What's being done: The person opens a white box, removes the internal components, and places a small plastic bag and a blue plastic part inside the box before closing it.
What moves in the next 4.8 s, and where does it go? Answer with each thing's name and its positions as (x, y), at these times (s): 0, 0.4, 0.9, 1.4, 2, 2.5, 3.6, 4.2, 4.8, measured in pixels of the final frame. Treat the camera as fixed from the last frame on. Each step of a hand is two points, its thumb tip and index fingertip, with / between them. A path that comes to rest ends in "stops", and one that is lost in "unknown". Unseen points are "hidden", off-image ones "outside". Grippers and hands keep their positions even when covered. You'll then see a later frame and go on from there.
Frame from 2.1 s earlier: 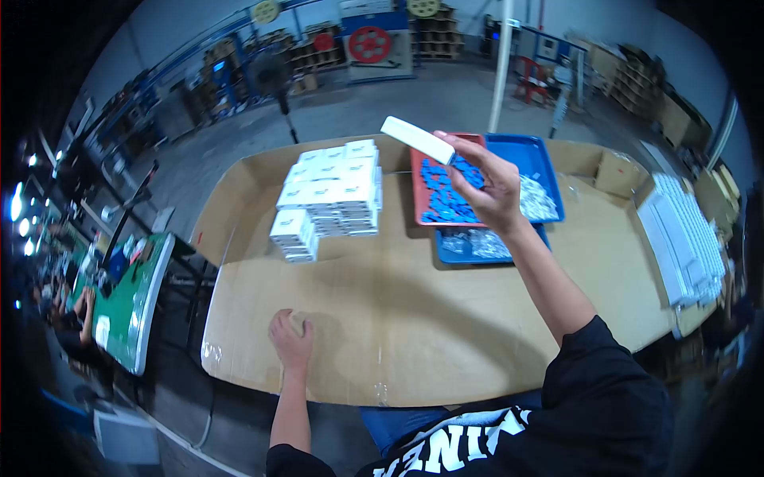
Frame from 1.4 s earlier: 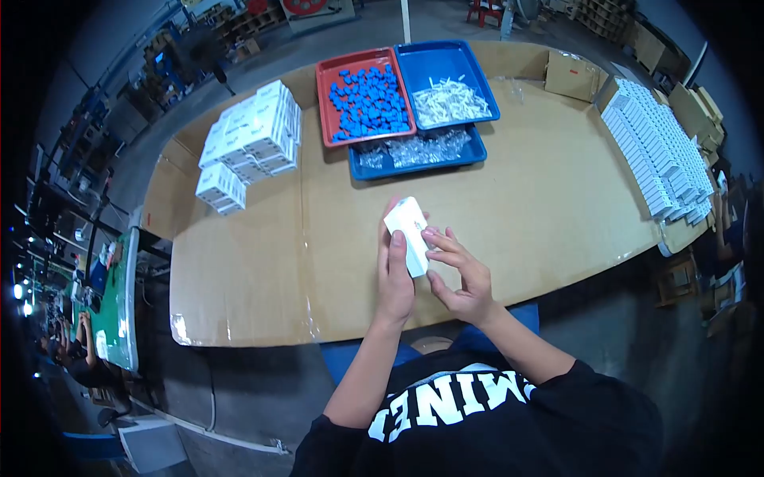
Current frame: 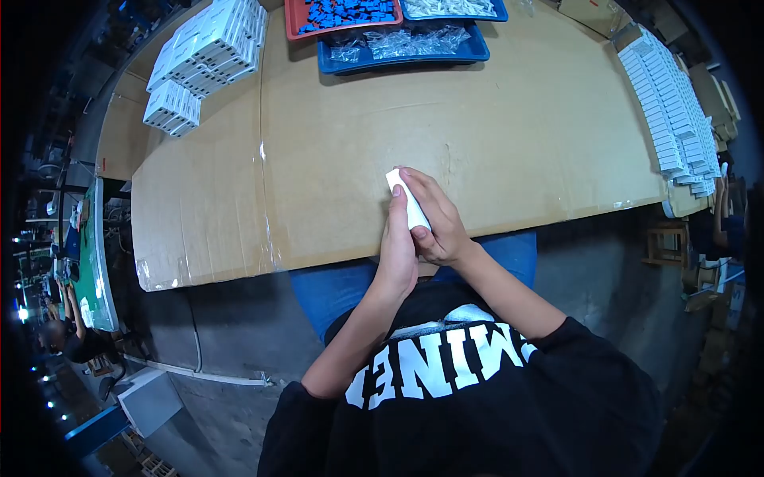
white plastic box base with molded interior: (405, 199) (410, 203) (411, 207) (386, 198) (379, 193) (379, 198) (383, 208) (371, 220) (373, 209)
flat white square box lid: (411, 200) (417, 203) (418, 204) (393, 196) (384, 192) (386, 197) (389, 207) (378, 219) (384, 202)
left hand: (392, 189)/(418, 185) (401, 192)/(424, 193) (402, 196)/(422, 195) (382, 192)/(373, 168) (379, 190)/(364, 163) (382, 199)/(369, 165) (416, 245)/(368, 167) (371, 252)/(357, 185) (367, 237)/(349, 174)
right hand: (409, 237)/(405, 174) (425, 238)/(414, 176) (438, 234)/(416, 180) (400, 222)/(396, 182) (400, 225)/(391, 186) (404, 225)/(397, 188) (393, 223)/(392, 185) (378, 242)/(379, 195) (385, 223)/(381, 188)

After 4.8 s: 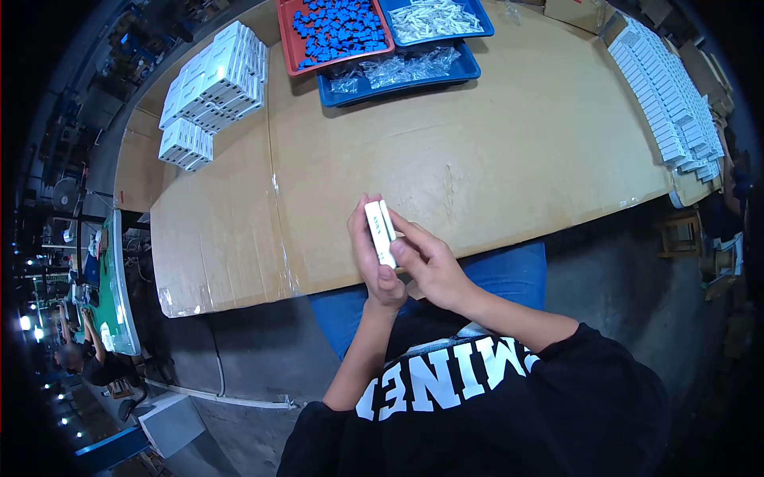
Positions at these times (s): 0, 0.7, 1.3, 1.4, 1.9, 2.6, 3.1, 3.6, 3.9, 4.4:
white plastic box base with molded interior: (378, 234) (406, 248) (393, 223) (373, 220) (378, 220) (387, 223) (406, 218) (391, 216) (380, 222) (380, 229)
flat white square box lid: (388, 227) (420, 246) (405, 217) (394, 221) (397, 225) (395, 219) (413, 213) (397, 215) (387, 221) (387, 230)
left hand: (373, 261)/(355, 203) (384, 219)/(424, 211) (405, 223)/(403, 201) (380, 220)/(390, 203) (378, 218)/(395, 213) (377, 208)/(404, 214) (427, 243)/(395, 181) (379, 213)/(365, 189) (380, 238)/(359, 190) (382, 254)/(362, 198)
right hand: (391, 247)/(386, 214) (416, 277)/(411, 219) (424, 215)/(404, 191) (419, 229)/(405, 200) (410, 249)/(403, 217) (415, 235)/(404, 219) (413, 226)/(411, 209) (400, 246)/(396, 212) (401, 254)/(392, 217) (403, 258)/(394, 225)

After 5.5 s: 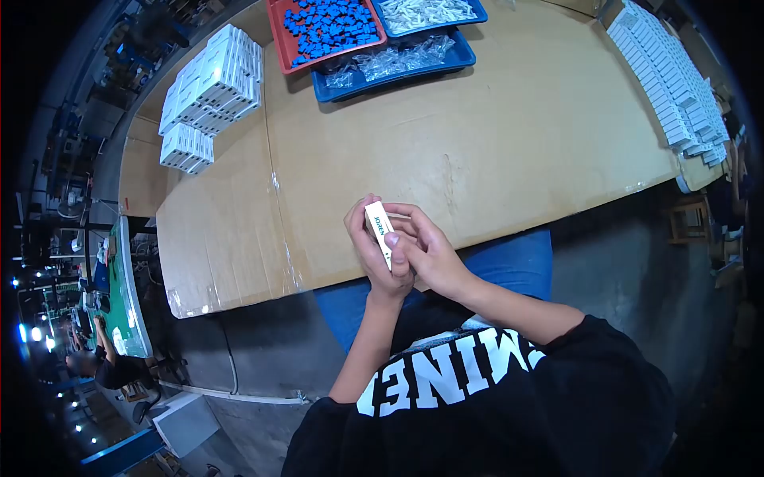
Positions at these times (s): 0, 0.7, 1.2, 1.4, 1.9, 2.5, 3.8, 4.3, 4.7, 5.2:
white plastic box base with molded interior: (380, 233) (373, 238) (386, 234) (398, 239) (401, 239) (371, 207) (393, 204) (384, 207) (384, 210) (384, 216)
flat white square box lid: (384, 229) (383, 232) (398, 228) (411, 236) (416, 237) (390, 212) (397, 200) (392, 207) stops
left hand: (396, 250)/(363, 200) (367, 261)/(363, 207) (353, 213)/(394, 201) (370, 210)/(414, 206) (377, 208)/(421, 208) (371, 209)/(393, 201) (413, 227)/(368, 174) (375, 207)/(371, 180) (374, 218)/(375, 183) (373, 221)/(373, 187)
right hand: (386, 236)/(383, 210) (390, 242)/(385, 221) (400, 269)/(389, 208) (405, 269)/(395, 211) (405, 270)/(403, 211) (410, 241)/(397, 205) (415, 208)/(407, 201) (401, 233)/(399, 200) (403, 239)/(398, 207) (403, 236)/(398, 209)

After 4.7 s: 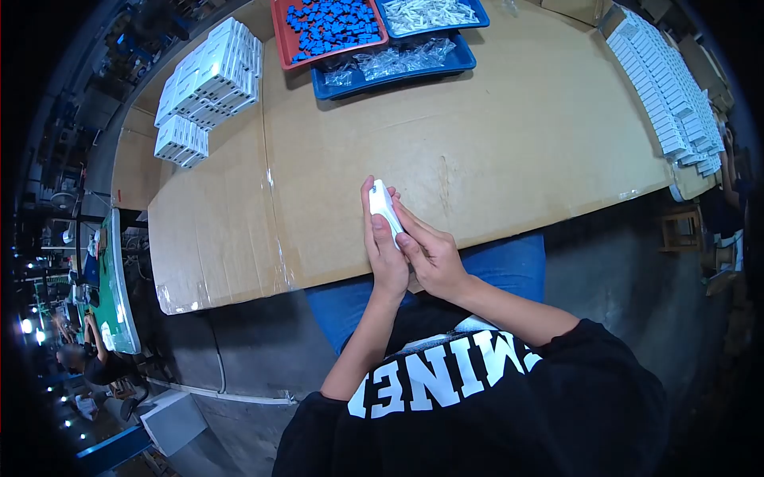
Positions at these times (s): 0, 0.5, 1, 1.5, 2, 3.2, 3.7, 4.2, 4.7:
white plastic box base with molded interior: (381, 209) (381, 216) (387, 221) (382, 238) (374, 221) (396, 213) (372, 212) (377, 211) (377, 218)
flat white square box lid: (388, 209) (388, 212) (392, 218) (388, 236) (385, 218) (407, 208) (390, 213) stops
left hand: (371, 216)/(372, 182) (369, 220)/(369, 186) (409, 237)/(374, 185) (384, 259)/(367, 207) (368, 255)/(357, 196) (412, 218)/(406, 196) (376, 215)/(388, 204) (384, 214)/(388, 200) (372, 211)/(389, 210)
right hand: (399, 239)/(395, 206) (399, 236)/(395, 209) (403, 226)/(392, 206) (391, 247)/(386, 212) (401, 220)/(387, 203) (427, 199)/(397, 188) (407, 238)/(393, 206) stops

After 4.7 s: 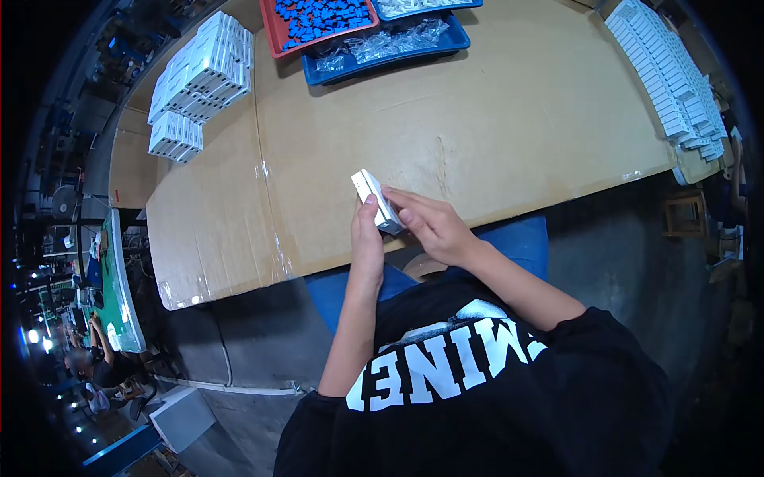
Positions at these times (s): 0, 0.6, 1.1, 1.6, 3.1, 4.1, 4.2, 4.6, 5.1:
white plastic box base with molded interior: (371, 202) (388, 200) (371, 199) (373, 208) (398, 242) (357, 200) (363, 194) (362, 163) (361, 164)
flat white square box lid: (381, 197) (395, 197) (380, 199) (384, 205) (409, 238) (437, 190) (435, 187) (413, 142) (413, 142)
left hand: (366, 195)/(384, 193) (408, 223)/(371, 167) (352, 211)/(354, 166) (358, 218)/(368, 172) (368, 212)/(414, 207) (354, 237)/(354, 211) (374, 239)/(371, 207) (381, 206)/(366, 172) (376, 205)/(353, 173)
right hand: (401, 216)/(390, 190) (401, 203)/(395, 180) (385, 239)/(388, 191) (394, 235)/(393, 195) (398, 278)/(378, 216) (443, 227)/(442, 204) (438, 219)/(435, 196) (394, 97)/(394, 88) (381, 40)/(387, 39)

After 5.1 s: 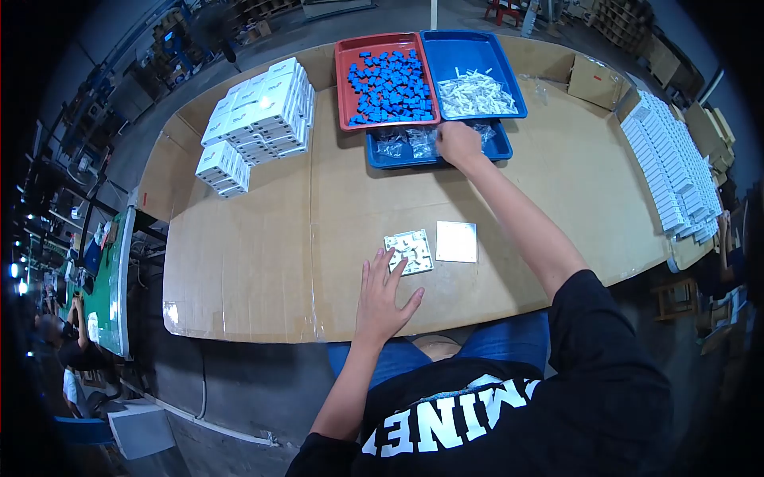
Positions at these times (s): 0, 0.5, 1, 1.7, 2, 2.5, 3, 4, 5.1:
small clear plastic bag: hidden (434, 234) (434, 270) (441, 294) (440, 302) (451, 300) (453, 303) (451, 318) (457, 318)
left hand: (420, 292)/(406, 260) (428, 266)/(428, 250) (420, 270)/(420, 252) (438, 290)/(434, 282) (441, 297)/(435, 288) (452, 301)/(454, 290) (453, 299)/(459, 290) (445, 299)/(461, 314) (456, 307)/(468, 310)
right hand: (441, 138)/(445, 138) (464, 242)/(450, 241) (448, 277)/(437, 281) (454, 282)/(443, 277) (462, 295)/(453, 284) (467, 308)/(464, 303) (461, 319)/(448, 310) (470, 320)/(462, 317) (453, 322)/(464, 319)

